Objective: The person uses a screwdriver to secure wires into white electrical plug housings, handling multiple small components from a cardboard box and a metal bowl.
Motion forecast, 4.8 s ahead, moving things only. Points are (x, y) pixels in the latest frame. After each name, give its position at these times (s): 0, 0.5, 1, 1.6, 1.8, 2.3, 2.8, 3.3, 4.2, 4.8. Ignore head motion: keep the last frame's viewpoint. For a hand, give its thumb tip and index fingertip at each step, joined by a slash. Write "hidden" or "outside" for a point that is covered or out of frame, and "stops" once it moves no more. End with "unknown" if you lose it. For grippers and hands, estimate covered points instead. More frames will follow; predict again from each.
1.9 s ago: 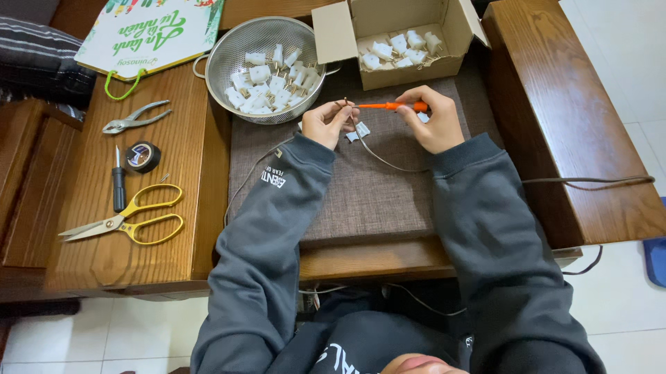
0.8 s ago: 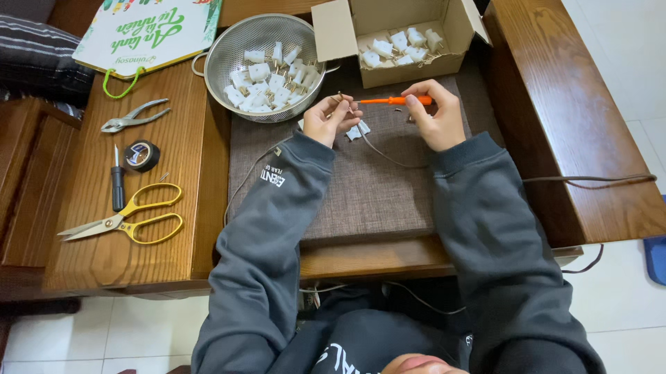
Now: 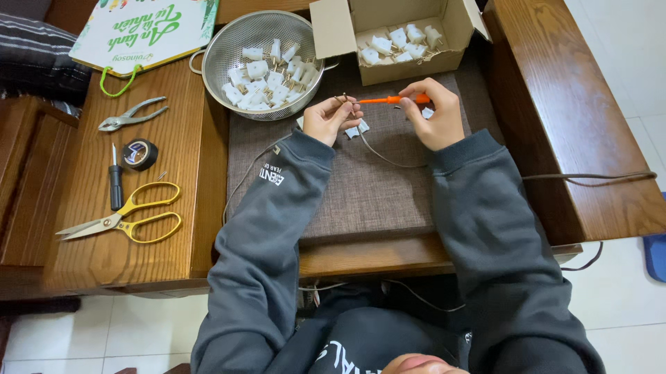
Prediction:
orange screwdriver: (392, 100) (394, 102) (393, 101) (372, 138) (391, 102) stops
small brass plug pin: (344, 98) (346, 96) (342, 94) (333, 90) (339, 91) (343, 93) (345, 94) stops
left hand: (351, 103)/(354, 99) (352, 103)/(355, 99) (347, 99)/(351, 97) (339, 94)/(342, 92) (344, 96)/(347, 94) (348, 98)/(353, 95) (349, 100)/(352, 97) stops
right hand: (400, 96)/(400, 91) (410, 93)/(402, 92) (408, 94)/(403, 91) (381, 124)/(376, 128) (397, 103)/(398, 92) (398, 97)/(401, 89) (397, 99)/(399, 94) (403, 97)/(405, 92) (409, 93)/(406, 92) (402, 98)/(401, 95)

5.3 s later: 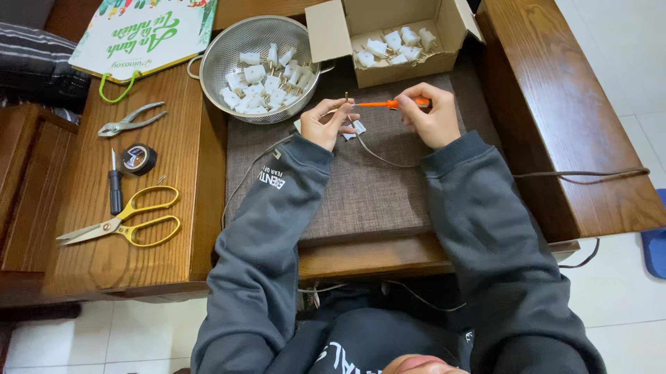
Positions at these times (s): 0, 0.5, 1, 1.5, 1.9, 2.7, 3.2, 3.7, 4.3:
brown electrical cord: (376, 156) (381, 171) (378, 158) stops
small brass plug pin: (347, 98) (368, 138) stops
left hand: (350, 105)/(351, 99) (368, 124)/(367, 106) (353, 109)/(355, 99) (353, 108)/(350, 94) stops
right hand: (398, 97)/(396, 98) (407, 88)/(405, 89) (402, 94)/(400, 93) (398, 97)/(397, 96) (401, 97)/(398, 96) (399, 101)/(398, 92) (412, 93)/(400, 91) (404, 97)/(406, 85) (398, 99)/(401, 90)

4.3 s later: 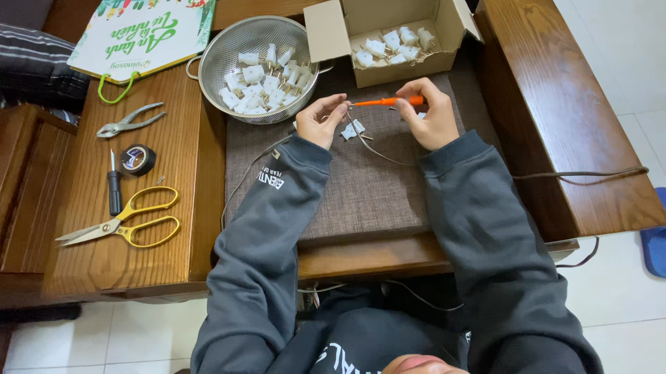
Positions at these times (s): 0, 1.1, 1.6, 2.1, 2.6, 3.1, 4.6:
orange screwdriver: (387, 102) (374, 122) (370, 140) (383, 121) (386, 102) stops
brown electrical cord: (377, 154) (376, 137) (373, 140) (376, 149) stops
left hand: (348, 105)/(345, 94) (333, 95)/(327, 86) (331, 95)/(326, 85) (341, 100)/(337, 89) (345, 102)/(341, 90) stops
right hand: (397, 98)/(399, 89) (382, 118)/(375, 114) (380, 134)/(372, 131) (389, 112)/(384, 115) (392, 103)/(395, 93) (393, 103)/(394, 95) (403, 93)/(402, 110)

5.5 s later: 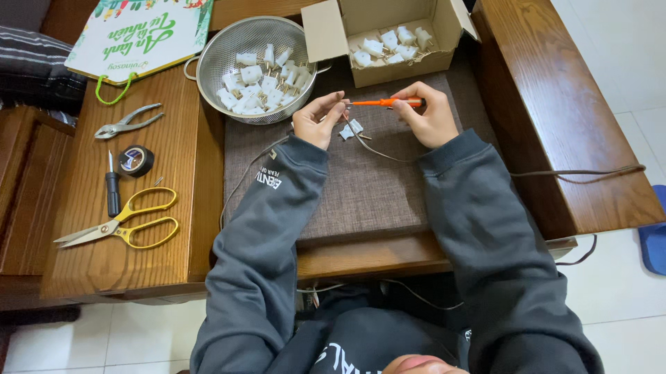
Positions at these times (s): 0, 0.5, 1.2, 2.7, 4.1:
orange screwdriver: (385, 103) (385, 103) (371, 114) (385, 96) (386, 108)
brown electrical cord: (377, 153) (377, 154) (388, 145) (464, 99) (464, 99)
left hand: (345, 104)/(342, 92) (346, 104)/(342, 93) (333, 95)/(328, 84) (344, 103)/(343, 98) (346, 105)/(345, 94)
right hand: (394, 101)/(394, 96) (394, 97)/(393, 98) (373, 143)/(374, 128) (407, 102)/(397, 80) (394, 107)/(391, 99)

